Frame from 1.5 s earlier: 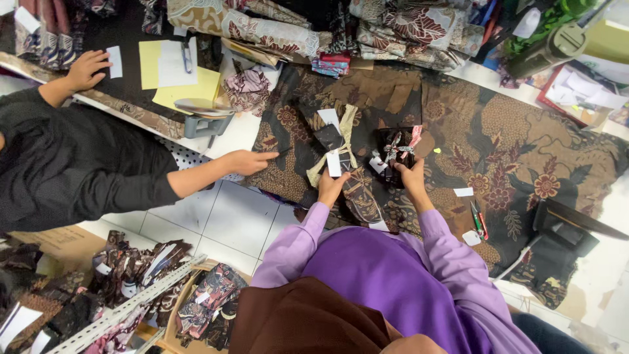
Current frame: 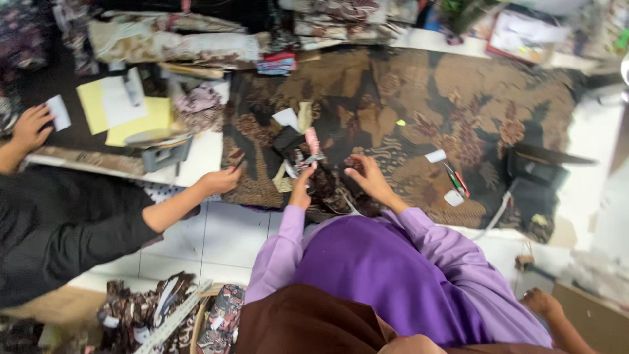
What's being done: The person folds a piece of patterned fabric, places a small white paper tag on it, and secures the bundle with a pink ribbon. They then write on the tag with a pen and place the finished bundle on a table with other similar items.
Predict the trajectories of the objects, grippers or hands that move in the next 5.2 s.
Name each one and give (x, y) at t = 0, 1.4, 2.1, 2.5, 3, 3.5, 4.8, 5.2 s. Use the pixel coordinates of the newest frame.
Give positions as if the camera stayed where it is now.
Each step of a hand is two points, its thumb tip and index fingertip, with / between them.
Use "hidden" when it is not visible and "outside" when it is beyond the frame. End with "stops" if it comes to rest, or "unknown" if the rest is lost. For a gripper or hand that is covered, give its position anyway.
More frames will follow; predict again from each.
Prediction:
long batik fabric bundle with cream tie and white tag: (307, 162) (207, 256) (221, 298) (218, 299) (210, 284) (213, 227) (319, 152) (319, 152)
small dark fabric bundle with pink ribbon: (309, 160) (223, 288) (220, 323) (218, 321) (216, 311) (219, 271) (322, 163) (322, 163)
thin dark batik fabric strip: hidden hidden hidden hidden (171, 221) (351, 116) (372, 130) (369, 134)
left hand: (313, 164)/(316, 159) (234, 288)/(233, 282) (237, 319)/(229, 314) (235, 318)/(233, 313) (230, 314)/(223, 307) (217, 277)/(225, 261) (283, 170)/(286, 178) (277, 169)/(279, 177)
right hand: (349, 171)/(354, 156) (263, 235)/(260, 230) (193, 235)/(189, 229) (188, 232)/(188, 226) (162, 220)/(166, 216) (389, 57)/(391, 47) (335, 160)/(338, 163) (351, 166)/(354, 166)

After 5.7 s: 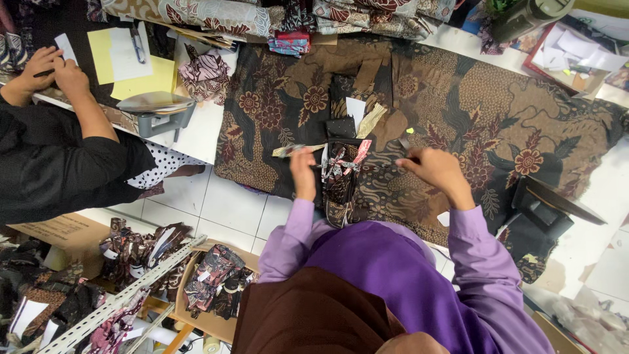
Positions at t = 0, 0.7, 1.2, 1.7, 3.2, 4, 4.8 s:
thin dark batik fabric strip: (393, 152) (348, 155) (343, 168) (337, 168) (323, 152) (328, 157) (334, 160)
left hand: (304, 147)/(310, 149) (352, 150)/(356, 149) (360, 167)/(354, 165) (351, 161)/(356, 156) (351, 165)/(348, 162) (339, 157)/(340, 155) (352, 167)/(347, 159)
right hand: (396, 165)/(406, 164) (359, 162)/(357, 146) (356, 165)/(360, 163) (358, 165)/(355, 158) (340, 154)/(338, 148) (346, 170)/(349, 163) (358, 166)/(360, 162)

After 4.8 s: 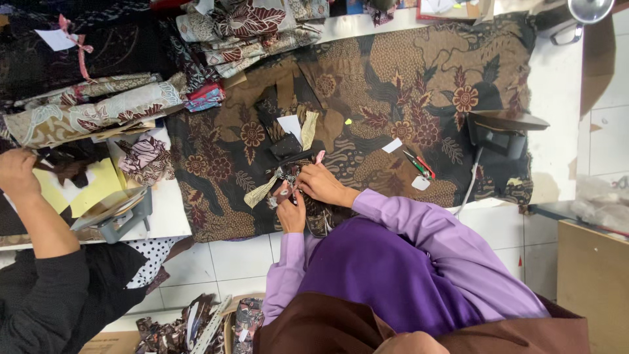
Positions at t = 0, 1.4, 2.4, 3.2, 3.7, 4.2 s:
long batik fabric bundle with cream tie and white tag: (292, 155) (292, 155) (292, 155) (292, 155) (292, 155) (278, 163)
thin dark batik fabric strip: (286, 187) (301, 183) (292, 179) stops
small white tailor's chalk: (421, 183) (421, 183) hidden (362, 178) (389, 106) (389, 106)
left hand: (297, 190)/(287, 186) (292, 196)/(288, 201) (291, 219)/(302, 223) (281, 245)/(282, 241) (288, 203)/(275, 199) (293, 183)/(287, 176)
right hand: (300, 187)/(299, 183) (324, 185)/(333, 178) (315, 200)/(318, 200) (330, 160)/(336, 154) (337, 128)/(338, 121) (408, 16)/(407, 6)

